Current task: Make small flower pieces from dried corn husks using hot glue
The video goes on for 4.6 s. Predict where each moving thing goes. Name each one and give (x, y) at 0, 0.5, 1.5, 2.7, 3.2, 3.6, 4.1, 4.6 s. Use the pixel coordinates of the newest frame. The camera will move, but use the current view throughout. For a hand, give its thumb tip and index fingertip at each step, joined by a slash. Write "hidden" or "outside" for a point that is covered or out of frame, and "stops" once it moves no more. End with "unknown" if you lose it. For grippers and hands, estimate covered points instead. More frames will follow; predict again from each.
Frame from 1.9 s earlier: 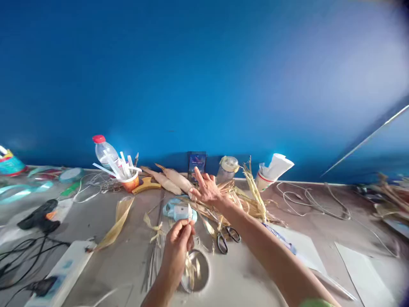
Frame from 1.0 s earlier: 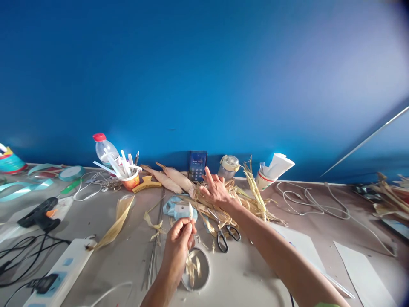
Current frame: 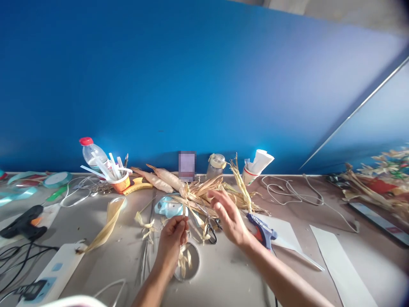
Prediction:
small corn husk flower piece: (185, 212) (187, 214) (184, 212) (173, 205) (167, 203) stops
black-handled scissors: (212, 229) (212, 229) (212, 233) hidden (223, 225) stops
left hand: (187, 219)/(188, 220) (189, 221)/(189, 229) (187, 221)/(188, 223) (178, 215)/(177, 215) (173, 213)/(172, 212) stops
right hand: (215, 205)/(207, 193) (223, 232)/(230, 242) (215, 230)/(213, 232) unknown

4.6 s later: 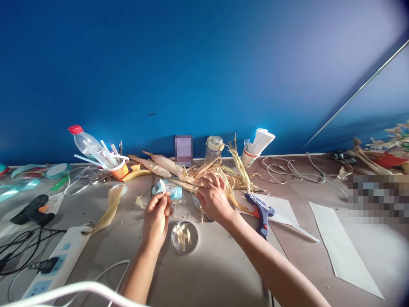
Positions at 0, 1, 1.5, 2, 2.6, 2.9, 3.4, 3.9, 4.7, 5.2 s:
small corn husk flower piece: (163, 187) (167, 188) (167, 188) (168, 188) (172, 189) (167, 189) (168, 188) (170, 189) (185, 195) (195, 201)
round metal bowl with husk pieces: (185, 238) (190, 250) stops
left hand: (168, 196)/(168, 194) (173, 197)/(171, 197) (172, 197)/(172, 196) (173, 198)/(172, 197) (176, 199)/(175, 198) (172, 197)/(171, 197) (174, 197)/(173, 197) (175, 198)/(174, 198) (189, 204)/(189, 207) (195, 211)/(198, 213)
right hand: (198, 194)/(199, 197) (203, 238)/(209, 244) (210, 219)/(204, 217) (215, 216)/(213, 223) (209, 206)/(209, 209) (206, 205)/(206, 210) (218, 214)/(220, 220) (209, 211)/(210, 216) (219, 197)/(208, 192) (207, 203)/(196, 178)

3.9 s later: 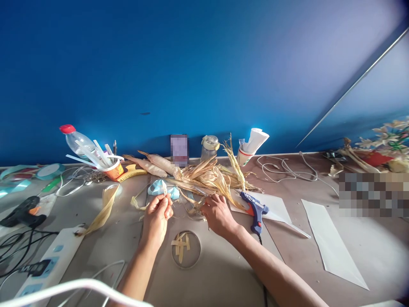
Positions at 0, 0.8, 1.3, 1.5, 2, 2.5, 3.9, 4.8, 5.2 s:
small corn husk flower piece: (164, 189) (180, 195) (190, 200) (194, 204) (182, 195) (181, 197) (184, 199) (188, 202) (189, 202)
left hand: (169, 197)/(169, 198) (183, 203)/(184, 207) (189, 211)/(192, 212) (194, 213)/(196, 216) (181, 204)/(186, 204) (182, 204)/(186, 207) (184, 204)/(186, 204) (188, 206)/(191, 207) (187, 206)/(191, 208)
right hand: (204, 211)/(205, 215) (213, 196)/(202, 191) (201, 203)/(191, 178) (203, 197)/(193, 180) (206, 196)/(198, 189) (211, 187)/(203, 177) (193, 199)/(186, 197) (193, 199)/(191, 206) (193, 198)/(192, 206)

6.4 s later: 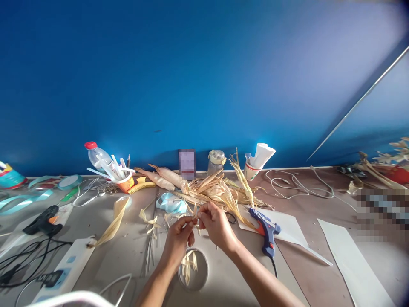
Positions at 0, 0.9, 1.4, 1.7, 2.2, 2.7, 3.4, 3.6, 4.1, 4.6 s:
right hand: (201, 214)/(200, 217) (199, 210)/(200, 216) (199, 212)/(203, 210) (198, 213)/(200, 211) (195, 213)/(197, 217) (196, 212)/(199, 216) (198, 217)/(199, 217) (198, 217)/(199, 219) (198, 217)/(198, 219) (195, 215)/(195, 216)

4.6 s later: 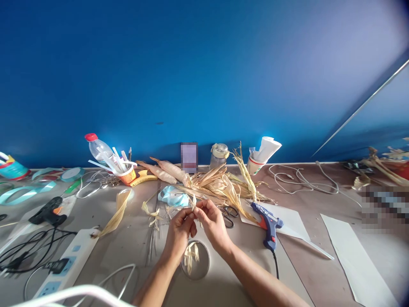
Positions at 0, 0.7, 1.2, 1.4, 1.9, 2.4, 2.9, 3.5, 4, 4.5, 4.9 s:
right hand: (197, 208)/(198, 209) (197, 210)/(198, 216) (195, 211)/(197, 217) (197, 212)/(195, 217) (195, 213)/(192, 213) (200, 209)/(192, 210) (200, 209)/(198, 215) (200, 206)/(206, 220) (201, 210)/(198, 210) (200, 211)/(199, 215) (205, 202)/(207, 211)

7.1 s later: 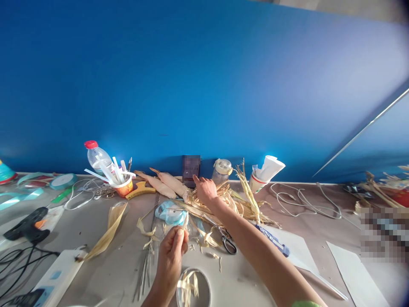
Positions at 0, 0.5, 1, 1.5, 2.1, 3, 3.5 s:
small corn husk flower piece: (186, 221) (188, 223) (194, 224) stops
blue hot glue gun: (273, 240) (273, 240) (273, 240) (273, 240) (276, 247) (272, 250) (234, 255)
left hand: (181, 229)/(186, 242) (185, 230)/(190, 239) (192, 231)/(196, 239) (191, 233)/(197, 239) (194, 233)/(195, 240) (192, 231)/(195, 240) (197, 231)/(197, 239)
right hand: (200, 186)/(195, 175) (204, 216)/(196, 214) (207, 236)/(198, 232) (286, 263)/(289, 258) (281, 261)/(288, 255) (270, 270)/(253, 270) (233, 273)/(224, 272)

